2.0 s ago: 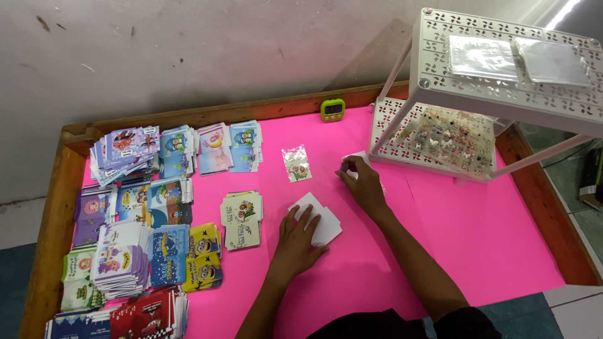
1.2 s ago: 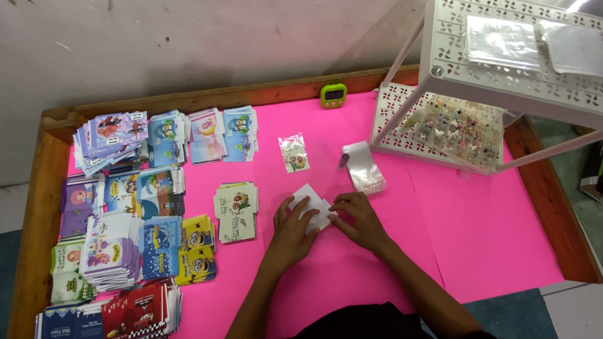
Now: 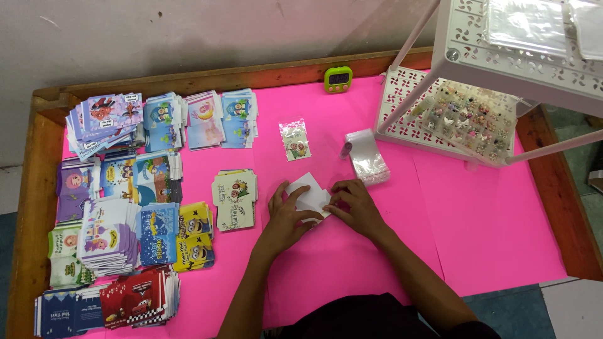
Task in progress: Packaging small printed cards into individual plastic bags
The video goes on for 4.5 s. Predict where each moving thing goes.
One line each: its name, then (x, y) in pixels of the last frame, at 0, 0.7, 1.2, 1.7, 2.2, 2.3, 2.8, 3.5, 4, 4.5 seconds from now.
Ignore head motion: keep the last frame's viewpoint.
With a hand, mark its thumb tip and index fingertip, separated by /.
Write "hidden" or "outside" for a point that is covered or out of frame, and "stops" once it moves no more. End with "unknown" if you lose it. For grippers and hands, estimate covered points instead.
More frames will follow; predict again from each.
right hand: (327, 207)/(331, 204) (330, 207)/(332, 199) (331, 208)/(333, 199) (330, 208)/(333, 200) (334, 202)/(334, 197) (333, 203)/(333, 197) (333, 210)/(333, 200) (337, 209)/(332, 200) (318, 228)/(328, 237) (321, 226)/(331, 232)

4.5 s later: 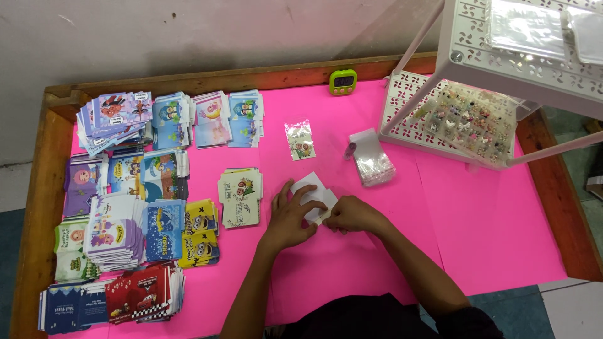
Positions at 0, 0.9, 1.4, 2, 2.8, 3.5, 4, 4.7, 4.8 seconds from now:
cream printed card envelope: (314, 197) (313, 197) (314, 198) (313, 198) (321, 212) (321, 213) (322, 214) (316, 214) (315, 214)
left hand: (314, 229)/(323, 209) (313, 228)/(322, 209) (312, 229)/(321, 203) (311, 230)/(319, 199) (318, 210)/(317, 205) (320, 205)/(321, 197) (319, 207)/(323, 198) (315, 212)/(321, 200) (315, 211)/(320, 200)
right hand: (326, 225)/(335, 231) (322, 228)/(331, 233) (338, 215)/(347, 221) (329, 221)/(338, 227) (329, 209)/(327, 189) (333, 208)/(330, 194) (339, 205)/(329, 197) stops

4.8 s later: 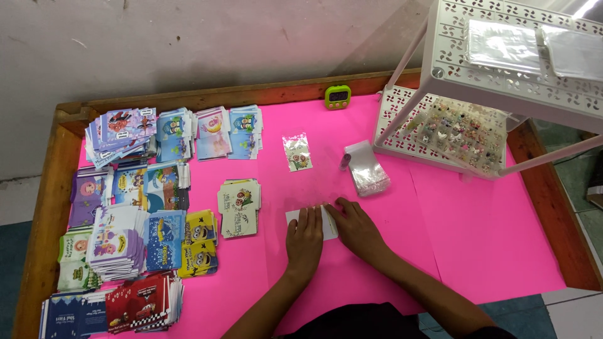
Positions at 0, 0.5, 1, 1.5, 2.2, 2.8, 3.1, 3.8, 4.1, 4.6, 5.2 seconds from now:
cream printed card envelope: (313, 224) (313, 223) (313, 222) (311, 223) (310, 225) (310, 224) (310, 224) (310, 224) (312, 225) (323, 231) (328, 235)
right hand: (338, 218)/(326, 205) (340, 218)/(331, 207) (340, 220)/(325, 205) (335, 219)/(329, 205) (315, 207)/(322, 217) (323, 208)/(329, 214) (334, 205)/(340, 212) (338, 202)/(348, 212) (327, 212)/(326, 200) (329, 215)/(330, 208) (331, 208)/(328, 207)

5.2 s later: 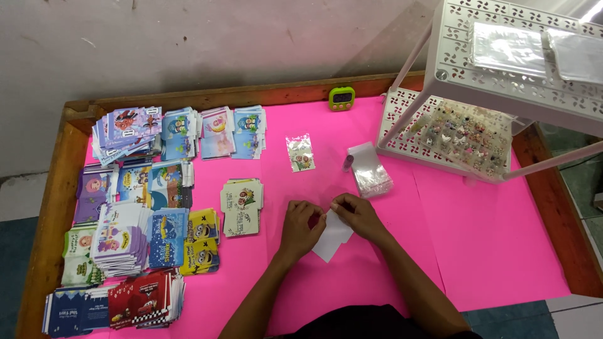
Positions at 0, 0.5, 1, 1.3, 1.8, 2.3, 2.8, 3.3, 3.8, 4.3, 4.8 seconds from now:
cream printed card envelope: (330, 234) (328, 238) (332, 230) (329, 238) (333, 232) (334, 230) (327, 235) (322, 238) (312, 231) (316, 227) (312, 205)
left hand: (324, 215)/(323, 216) (320, 215)/(321, 216) (320, 226)/(319, 224) (318, 220)/(319, 218) (320, 221)/(321, 219) (320, 224)/(318, 222) (321, 213)/(321, 213) (317, 210)/(318, 212) (301, 203)/(303, 205) (304, 206)/(310, 204) (297, 195)/(303, 191)
right hand: (333, 207)/(331, 207) (327, 209)/(328, 209) (334, 203)/(333, 206) (327, 209)/(328, 211) (335, 203)/(335, 207) (335, 202)/(335, 206) (332, 204)/(326, 206) (327, 216)/(326, 214) (330, 214)/(330, 211) (335, 207)/(331, 206) (334, 205)/(329, 191)

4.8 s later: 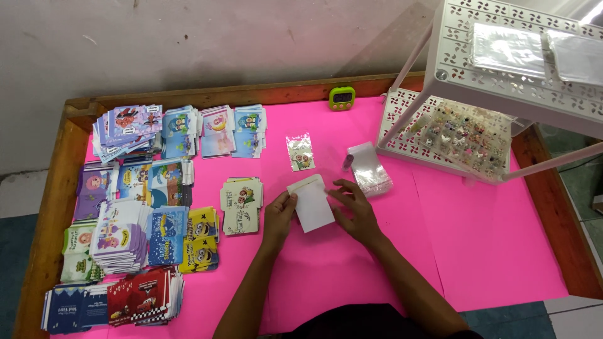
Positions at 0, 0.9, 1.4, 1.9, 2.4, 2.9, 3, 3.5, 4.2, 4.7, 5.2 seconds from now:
cream printed card envelope: (311, 203) (320, 193) (325, 194) (323, 197) (325, 196) (326, 196) (326, 196) (325, 196) (325, 195) (326, 195) (331, 198)
left hand: (295, 194)/(302, 190) (311, 205)/(305, 186) (316, 206)/(310, 193) (313, 204)/(309, 198) (312, 204)/(301, 190) (314, 207)/(317, 200) (314, 208)/(316, 200) (314, 206)/(316, 201) (313, 206)/(315, 200) (312, 205)/(315, 200) (318, 209)/(319, 203)
right hand: (333, 203)/(328, 190) (329, 201)/(333, 200) (335, 198)/(347, 190) (329, 201)/(334, 198) (331, 199)/(336, 199) (333, 199)/(339, 199) (333, 200)/(340, 201) (332, 199)/(338, 200) (332, 198)/(337, 197) (328, 205)/(334, 196) (325, 213)/(336, 184)

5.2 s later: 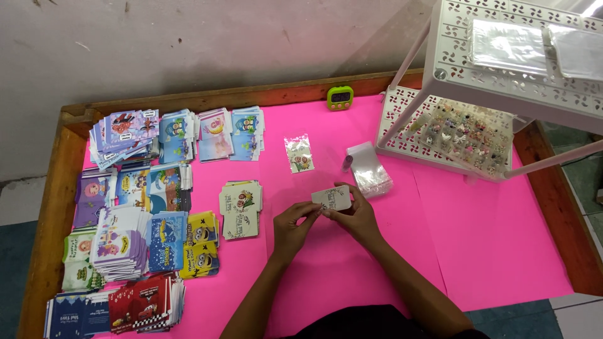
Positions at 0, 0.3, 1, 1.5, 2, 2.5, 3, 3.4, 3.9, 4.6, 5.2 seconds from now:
cream printed card envelope: (331, 200) (332, 199) (331, 200) (330, 197) (321, 192) (331, 220) (326, 222) (330, 237) (316, 226) (330, 239) (319, 219)
left hand: (318, 210)/(319, 205) (318, 209)/(320, 205) (319, 212)/(320, 205) (317, 209)/(318, 203) (308, 204)/(310, 198) (314, 211)/(318, 212) (315, 207)/(313, 206) (323, 213)/(322, 216) (305, 207)/(306, 208) (322, 216)/(322, 218) (308, 202)/(307, 206)
right hand: (325, 215)/(336, 185) (326, 212)/(337, 185) (326, 217)/(339, 181) (328, 214)/(343, 180) (338, 203)/(353, 174) (344, 195)/(331, 197) (327, 215)/(325, 210) (327, 217)/(326, 224) (332, 220)/(334, 228) (330, 221)/(330, 228) (327, 219)/(327, 213)

